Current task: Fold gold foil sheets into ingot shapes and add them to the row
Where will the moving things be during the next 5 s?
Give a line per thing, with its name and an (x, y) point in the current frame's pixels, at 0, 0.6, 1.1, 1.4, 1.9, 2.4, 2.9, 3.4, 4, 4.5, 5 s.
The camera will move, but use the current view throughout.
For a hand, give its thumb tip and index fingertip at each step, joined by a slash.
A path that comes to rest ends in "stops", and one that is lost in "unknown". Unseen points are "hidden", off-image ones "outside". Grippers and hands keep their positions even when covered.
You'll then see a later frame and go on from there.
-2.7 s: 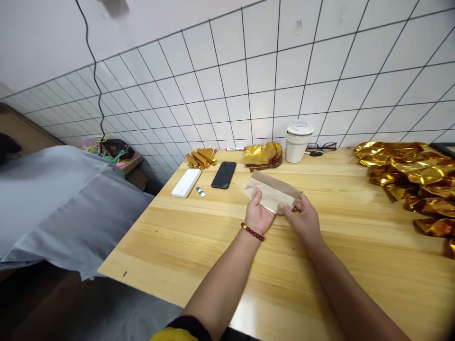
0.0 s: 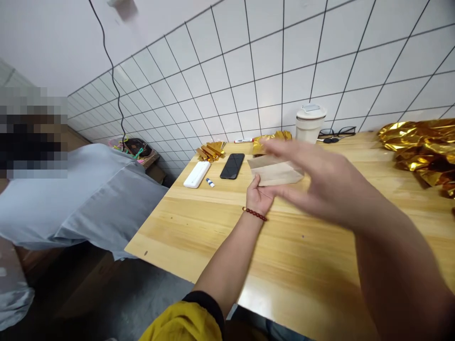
gold foil sheet with tan paper backing: (274, 170) (282, 172) (283, 168) (284, 170) (296, 179) (293, 178) (296, 178) (298, 176) (299, 181) (296, 173) (290, 176)
left hand: (260, 173)/(266, 169) (265, 171)/(268, 168) (266, 172)/(265, 169) (272, 173)/(268, 169) (281, 178)/(276, 175) (279, 176)/(275, 173) (282, 176)/(276, 173) (279, 177)/(273, 172) (277, 179)/(272, 170) (280, 174)/(280, 169) (274, 173)/(276, 167)
right hand: (273, 186)/(259, 148) (293, 174)/(291, 170) (297, 172)/(295, 168) (295, 175)/(294, 170) (307, 182)/(313, 174) (307, 181)/(317, 172) (309, 181)/(313, 172) (311, 182)/(315, 171) (315, 182)/(314, 172) (305, 181)/(307, 169) (300, 186)/(302, 173)

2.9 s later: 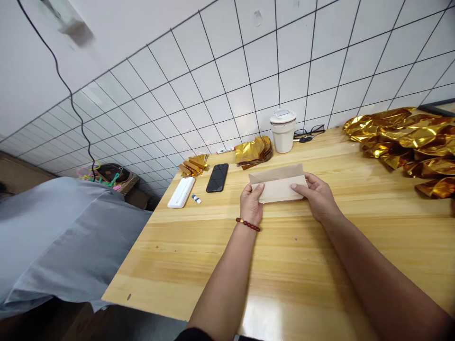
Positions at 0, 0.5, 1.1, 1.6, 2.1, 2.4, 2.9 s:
gold foil sheet with tan paper backing: (279, 183) (280, 180) (282, 186) (278, 178) (273, 182) (271, 189) (266, 190)
left hand: (265, 184)/(260, 181) (263, 185)/(257, 180) (261, 188)/(255, 179) (264, 182)/(263, 176) (258, 181)/(259, 175) (257, 182)/(258, 177) (243, 181)/(258, 178)
right hand: (291, 185)/(293, 175) (293, 185)/(295, 173) (296, 185)/(294, 175) (287, 185)/(288, 172) (284, 191)/(284, 177) (283, 190)/(286, 170) (280, 191)/(276, 188)

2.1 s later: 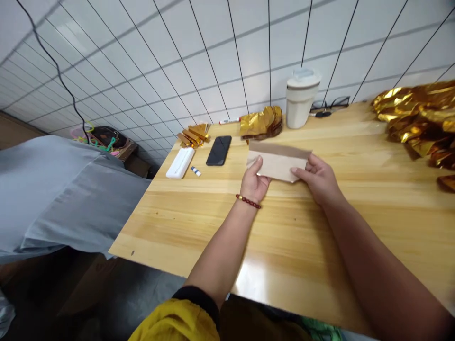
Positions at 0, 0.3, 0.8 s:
gold foil sheet with tan paper backing: (279, 162) (275, 169) (270, 170)
left hand: (262, 160)/(264, 153) (261, 161)/(263, 155) (245, 158)/(262, 157)
right hand: (290, 173)/(291, 158) (289, 172)/(296, 151) (285, 173)/(281, 169)

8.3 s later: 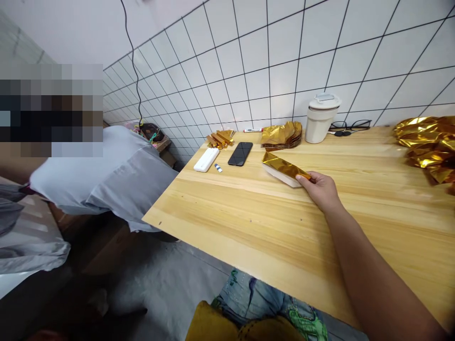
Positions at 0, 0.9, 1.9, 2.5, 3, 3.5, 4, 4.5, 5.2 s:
gold foil sheet with tan paper backing: (285, 170) (291, 161) (285, 169) (282, 168) (289, 162) (302, 160) (312, 167) (297, 165) (285, 166)
right hand: (296, 177)/(295, 179) (302, 172)/(302, 172) (298, 174)/(298, 171) (305, 168)/(303, 172) (301, 170)/(303, 174) (306, 169)/(310, 168) (303, 170)/(305, 165) (310, 167)/(310, 168) (296, 175)/(295, 183)

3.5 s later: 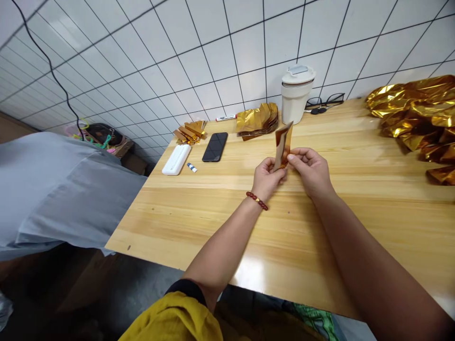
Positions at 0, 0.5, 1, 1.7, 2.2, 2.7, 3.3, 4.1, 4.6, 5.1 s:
gold foil sheet with tan paper backing: (283, 147) (294, 154) (277, 153) (265, 157) (259, 159) (261, 158) (263, 160) (260, 158) (265, 157) (268, 163)
left hand: (292, 169)/(282, 165) (277, 156)/(272, 157) (265, 151)/(264, 152) (254, 148)/(261, 146) (250, 148)/(252, 147) (250, 148)/(256, 146) (255, 148)/(262, 148) (248, 147)/(253, 147) (258, 149)/(263, 147) (262, 158)/(264, 149)
right hand: (288, 156)/(292, 154) (285, 159)/(286, 152) (292, 154)/(292, 155) (278, 165)/(278, 173) (278, 174)/(273, 166) (276, 169)/(277, 160) (276, 169)/(276, 164) (278, 175)/(273, 164) (277, 168)/(279, 168) (279, 168)/(277, 163)

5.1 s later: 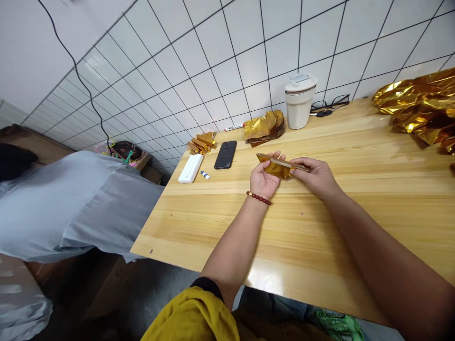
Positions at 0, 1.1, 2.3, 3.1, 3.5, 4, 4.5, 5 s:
left hand: (271, 162)/(273, 152) (261, 158)/(265, 154) (279, 155)/(277, 155) (288, 160)/(284, 161) (271, 152)/(275, 155) (263, 153)/(269, 155) (278, 155)/(276, 158) (284, 158)/(282, 159)
right hand: (289, 170)/(287, 165) (285, 173)/(277, 165) (291, 163)/(287, 167) (294, 160)/(293, 165) (296, 158)/(296, 164) (294, 160)/(294, 163) stops

